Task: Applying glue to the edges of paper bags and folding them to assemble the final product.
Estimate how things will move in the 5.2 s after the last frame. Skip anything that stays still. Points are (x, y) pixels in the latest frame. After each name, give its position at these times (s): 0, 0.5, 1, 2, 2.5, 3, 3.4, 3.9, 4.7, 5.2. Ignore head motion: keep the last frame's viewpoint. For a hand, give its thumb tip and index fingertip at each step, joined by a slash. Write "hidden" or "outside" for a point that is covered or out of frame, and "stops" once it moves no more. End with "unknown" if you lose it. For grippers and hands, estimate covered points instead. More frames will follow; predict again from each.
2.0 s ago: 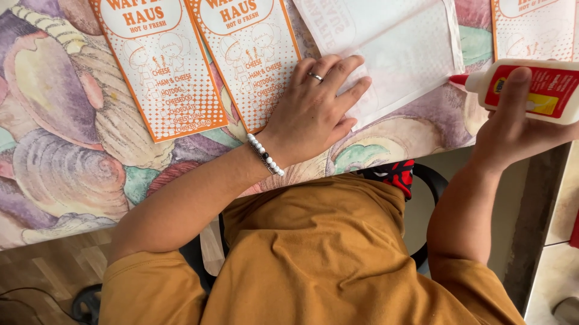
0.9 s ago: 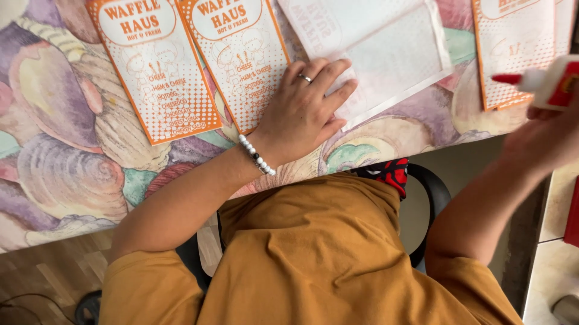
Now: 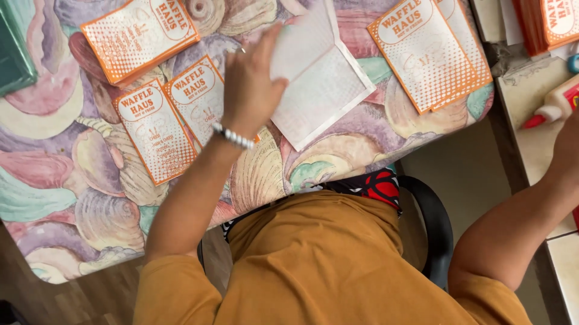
orange and white Waffle Haus paper bag: (312, 72) (335, 99) (338, 124) (320, 155) (318, 155) (328, 141) (337, 146) (335, 141) (318, 121) (325, 119)
left hand: (287, 84)/(281, 24) (319, 112)/(301, 67) (325, 145)/(309, 114) (291, 127)/(286, 122) (315, 137)/(314, 124) (274, 124)/(271, 106) (276, 124)/(276, 115) (279, 121)/(278, 113) (311, 163)/(301, 122) (307, 161)/(299, 122)

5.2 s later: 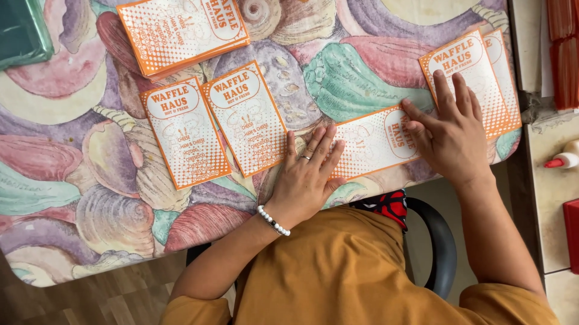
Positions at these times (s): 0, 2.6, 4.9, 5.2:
white glue bottle with red nozzle: outside outside hidden (384, 159)
orange and white Waffle Haus paper bag: (376, 143) (465, 95) stops
orange and white Waffle Haus paper bag: (248, 118) (337, 109) (353, 96) (351, 97)
left hand: (348, 181)/(345, 141) (358, 145)/(352, 126) (330, 136)/(351, 117) (326, 153)/(345, 121)
right hand: (410, 124)/(405, 102) outside (471, 157)/(521, 141) (370, 152)/(394, 158)

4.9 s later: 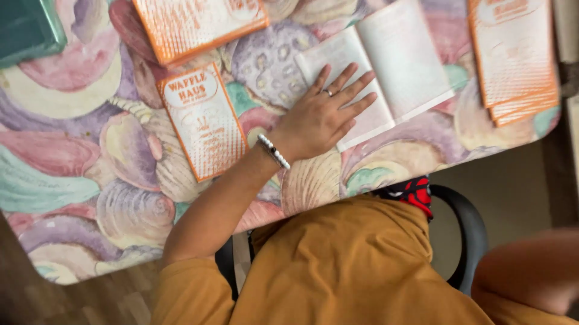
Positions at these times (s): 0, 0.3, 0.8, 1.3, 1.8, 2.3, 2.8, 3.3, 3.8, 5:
white glue bottle with red nozzle: hidden (418, 138) (397, 146) (411, 142) (419, 140) (434, 134) (452, 125) (446, 131) (438, 134) (443, 136)
orange and white Waffle Haus paper bag: (375, 75) (372, 76) (370, 81) (370, 86) (370, 90) (372, 92) stops
left hand: (353, 118)/(375, 96) (347, 137)/(368, 102) (342, 141)/(362, 89) (341, 139)/(361, 89) (340, 139)/(360, 90) (340, 138)/(361, 88) (338, 136)/(360, 89) (338, 136)/(360, 88) (340, 137)/(360, 89) (343, 140)/(360, 89)
right hand: (502, 134)/(560, 113) (396, 133)/(422, 138) (377, 142)/(419, 145) (391, 137)/(436, 143) (402, 132)/(443, 145) (415, 125)/(456, 141) (437, 116)/(475, 127) (430, 120)/(467, 133) (424, 124)/(462, 136) (425, 126)/(469, 138)

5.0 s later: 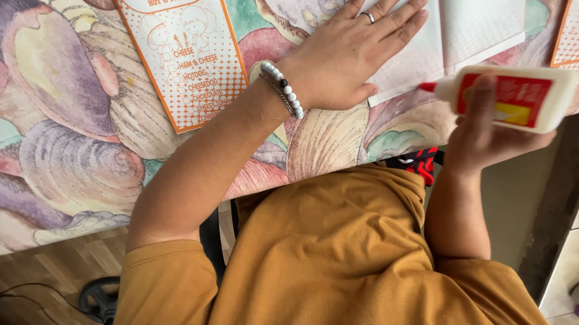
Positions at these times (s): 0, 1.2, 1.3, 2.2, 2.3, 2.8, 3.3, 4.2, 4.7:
white glue bottle with red nozzle: (507, 98) (575, 98) outside (441, 116) (447, 116) (456, 116) (496, 104) (506, 102) (519, 98)
orange and white Waffle Haus paper bag: (441, 29) (395, 37) (397, 28) (427, 25) (423, 25) (422, 33) (421, 35) (421, 39) (422, 39)
left hand: (376, 89)/(424, 16) (364, 66)/(411, 40) (409, 70)/(427, 17) (369, 102)/(398, 59) (368, 101)/(395, 59) (369, 104)/(393, 56) stops

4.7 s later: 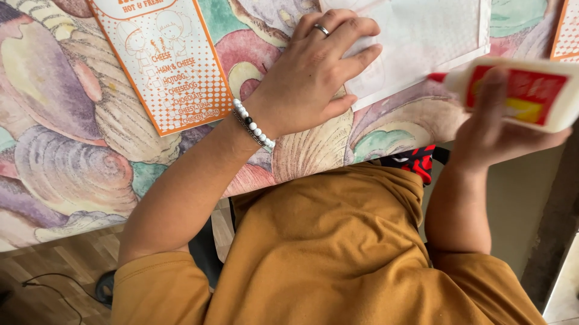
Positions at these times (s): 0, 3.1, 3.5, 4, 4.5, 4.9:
white glue bottle with red nozzle: (516, 93) outside stops
orange and white Waffle Haus paper bag: (407, 32) (447, 44) (439, 54) (493, 112) (502, 138) (495, 131)
left hand: (353, 102)/(374, 52) (401, 46)/(400, 25) (409, 83)/(409, 40) (487, 97)/(470, 52) (487, 101)/(479, 86) (470, 109)/(466, 98)
right hand: (502, 72)/(560, 95) outside (511, 71)/outside (527, 91)/outside (565, 95)/outside (545, 92)/outside

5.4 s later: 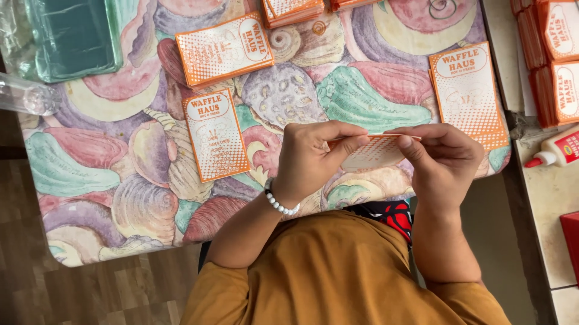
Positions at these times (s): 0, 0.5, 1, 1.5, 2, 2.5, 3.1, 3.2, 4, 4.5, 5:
orange and white Waffle Haus paper bag: (373, 152) (374, 160) (390, 141) (390, 146) (389, 146) (379, 141) (362, 140) (361, 141) (374, 135) (371, 137) (396, 169)
left hand: (365, 141)/(363, 133) (357, 170)/(343, 115) (325, 137)/(321, 135) (328, 133)/(327, 128) (327, 132)/(326, 129) (321, 127)/(317, 103) (343, 168)/(338, 131) (342, 169)/(338, 132) (338, 171)/(339, 136) (341, 173)/(340, 137) (376, 211)/(368, 181)
right hand: (399, 136)/(409, 134) (379, 142)/(390, 140) (442, 140)/(477, 90) (443, 131)/(501, 98) (444, 127)/(500, 99) (412, 106)/(422, 95) (345, 141)/(342, 122) (355, 137)/(351, 119) (404, 124)/(399, 103) (376, 135)/(370, 106) (404, 195)/(458, 177)

